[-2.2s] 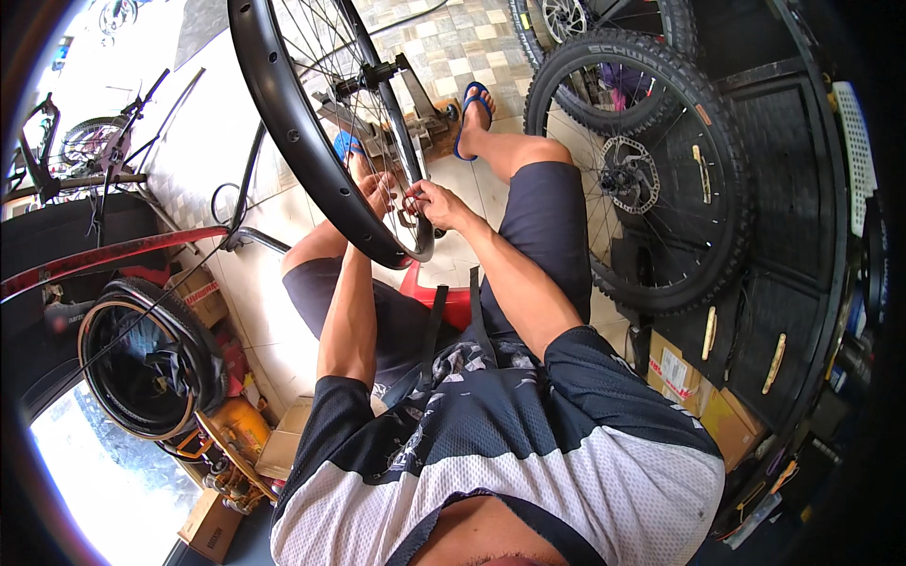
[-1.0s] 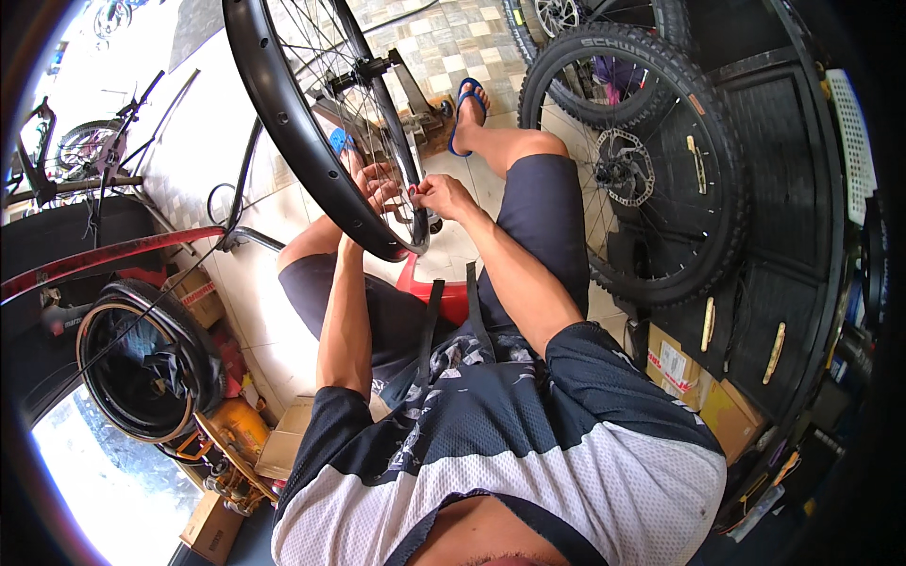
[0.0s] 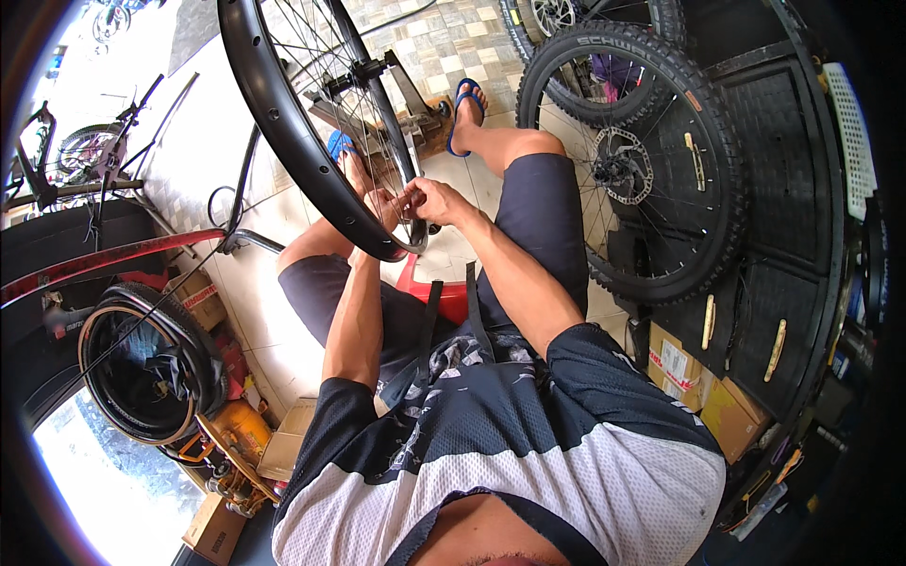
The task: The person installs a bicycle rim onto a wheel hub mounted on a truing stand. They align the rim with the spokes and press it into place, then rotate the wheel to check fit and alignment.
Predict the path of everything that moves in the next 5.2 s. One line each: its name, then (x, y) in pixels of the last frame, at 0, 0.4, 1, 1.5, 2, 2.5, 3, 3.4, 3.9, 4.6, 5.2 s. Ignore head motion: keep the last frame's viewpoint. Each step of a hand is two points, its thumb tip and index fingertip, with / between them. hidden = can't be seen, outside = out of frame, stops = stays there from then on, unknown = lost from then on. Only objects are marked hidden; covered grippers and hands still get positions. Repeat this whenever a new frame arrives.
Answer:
black spoked bicycle wheel without tire: (326, 120) (325, 119) (333, 124) (367, 126) (395, 120) (374, 127) (368, 129) (363, 129) (351, 132) stops
small red spoke wrench: (406, 198) (406, 192) (409, 191) (422, 173) (445, 164) (431, 168) (423, 178) (421, 188) (412, 192) stops
left hand: (408, 190)/(397, 207) (405, 193)/(396, 206) (399, 184)/(395, 202) (393, 173)/(394, 168) (397, 173)/(391, 162) (394, 178)/(395, 172) (403, 182)/(394, 179) (403, 187)/(398, 183) (400, 187)/(398, 186) (409, 184)/(399, 203) (405, 188)/(396, 202)
right hand: (408, 215)/(407, 196) (405, 212)/(398, 187) (407, 212)/(399, 185) (419, 181)/(424, 180) (427, 174)/(434, 175) (428, 174)/(435, 174) (421, 183)/(427, 181) (419, 195)/(424, 192) (414, 197)/(417, 195) (413, 204)/(408, 182) (412, 205)/(407, 191)

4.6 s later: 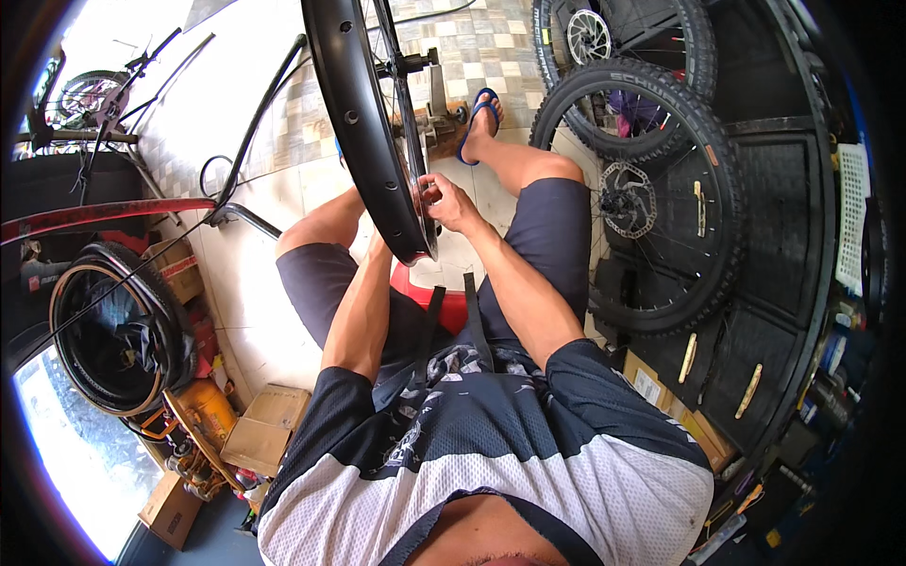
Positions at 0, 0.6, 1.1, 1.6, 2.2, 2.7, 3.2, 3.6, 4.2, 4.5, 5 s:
black spoked bicycle wheel without tire: (371, 122) (369, 123) (372, 122) (377, 123) (405, 124) (412, 123) (415, 123) (415, 122) (405, 127) (399, 128) (412, 125)
small red spoke wrench: (426, 192) (422, 196) (425, 193) (426, 192) (450, 168) stops
left hand: (419, 185)/(405, 202) (416, 189)/(403, 201) (419, 188)/(404, 200) (397, 169)/(400, 170) (405, 169)/(410, 167) (410, 175)/(405, 153) (410, 169)/(410, 166) (407, 162)/(404, 156) (389, 151)/(388, 172) (365, 102)/(373, 130) (390, 161)/(401, 172)
right hand: (421, 206)/(419, 183) (419, 207)/(416, 192) (412, 211)/(418, 181) (420, 199)/(421, 193) (445, 173)/(450, 173) stops

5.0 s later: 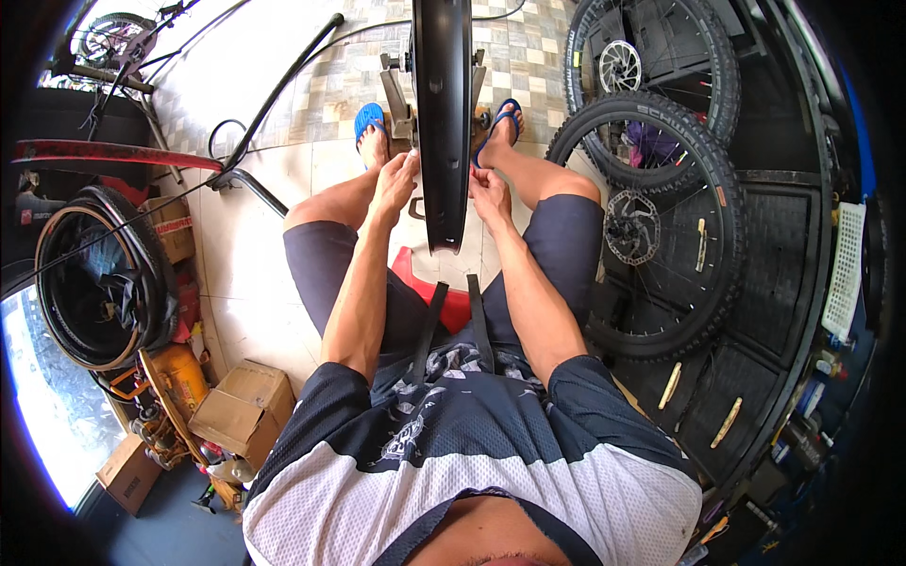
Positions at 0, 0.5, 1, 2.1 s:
left hand: (416, 151)/(423, 164) (416, 120)/(417, 151) (391, 118)/(400, 134) (384, 91)/(398, 108)

